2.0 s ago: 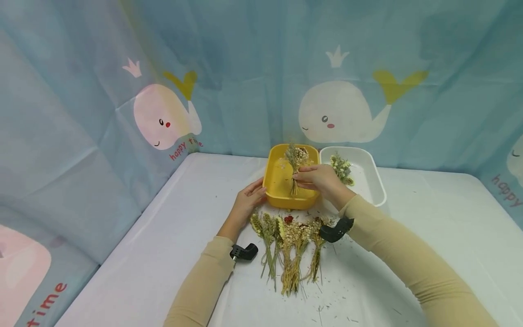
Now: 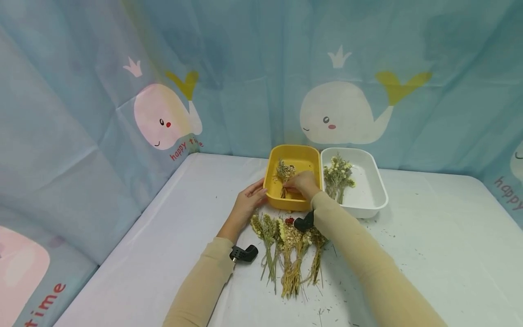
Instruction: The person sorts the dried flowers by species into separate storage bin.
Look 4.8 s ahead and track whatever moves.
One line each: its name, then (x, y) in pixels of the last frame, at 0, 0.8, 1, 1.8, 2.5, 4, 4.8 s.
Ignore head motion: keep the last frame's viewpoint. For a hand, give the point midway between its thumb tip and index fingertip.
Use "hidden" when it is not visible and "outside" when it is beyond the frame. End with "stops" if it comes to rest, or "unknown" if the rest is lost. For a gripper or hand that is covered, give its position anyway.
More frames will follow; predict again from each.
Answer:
right hand: (281, 183) (304, 194) (313, 204) (322, 236) (317, 253) (317, 244) (319, 245)

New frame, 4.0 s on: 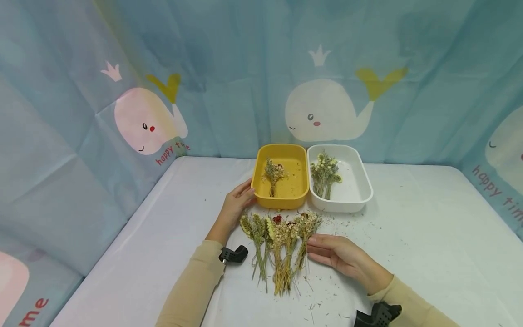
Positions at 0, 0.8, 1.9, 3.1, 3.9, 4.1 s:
cream dried flower bouquet: (306, 236) (309, 234) (313, 227) (322, 186) (290, 162) (286, 161)
right hand: (306, 241) (308, 242) (311, 236) (320, 196) (289, 166) (286, 165)

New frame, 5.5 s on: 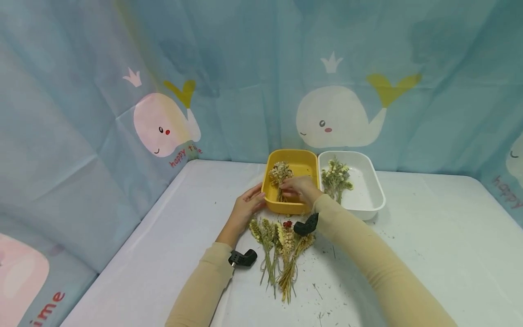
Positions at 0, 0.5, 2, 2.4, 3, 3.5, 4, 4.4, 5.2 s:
dried bouquet with green grass and cream flowers: (295, 253) (295, 253) (295, 253) (295, 253) (295, 253) (296, 250) (296, 249) (298, 248) (306, 220)
right hand: (277, 183) (284, 182) (305, 240) (302, 250) (296, 256) (289, 255) (287, 254) (291, 254) (298, 226)

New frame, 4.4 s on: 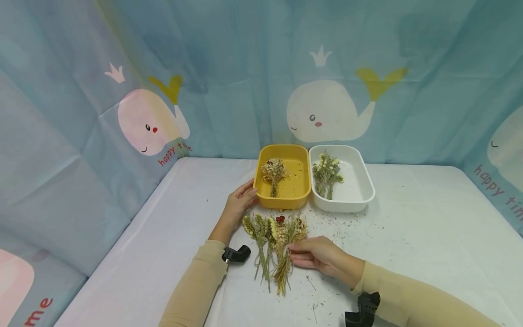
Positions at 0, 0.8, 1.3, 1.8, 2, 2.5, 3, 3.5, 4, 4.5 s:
dried bouquet with green grass and cream flowers: (291, 243) (299, 215) (295, 182) (290, 168) (291, 166) (288, 165) (282, 169) (279, 172) (281, 172) (294, 179)
right hand: (284, 249) (291, 221) (289, 186) (286, 170) (286, 166) (284, 165) (279, 170) (274, 178) stops

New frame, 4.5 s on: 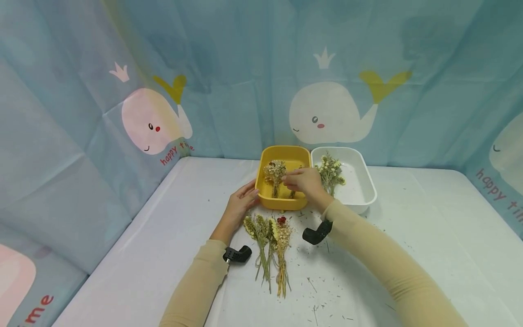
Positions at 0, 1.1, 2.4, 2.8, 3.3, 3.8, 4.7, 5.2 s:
cream dried bouquet with red blooms: (282, 248) (282, 248) (281, 248) (282, 248) (282, 248) (287, 250) (293, 244) (294, 243)
right hand: (280, 177) (286, 227) (275, 260) (274, 262) (274, 263) (281, 260) (290, 255) (288, 250)

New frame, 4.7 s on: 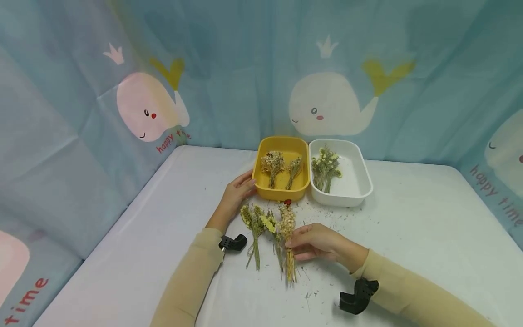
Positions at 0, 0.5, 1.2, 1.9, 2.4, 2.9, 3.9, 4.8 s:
cream dried bouquet with red blooms: (288, 235) (289, 234) (295, 219) (293, 210) (298, 203) (297, 186) (286, 160) (281, 161)
yellow dried bouquet with green stems: (275, 235) (273, 232) (274, 227) (274, 226) (285, 234) stops
right hand: (286, 245) (283, 241) (289, 225) (289, 218) (293, 210) (292, 194) (284, 163) (278, 165)

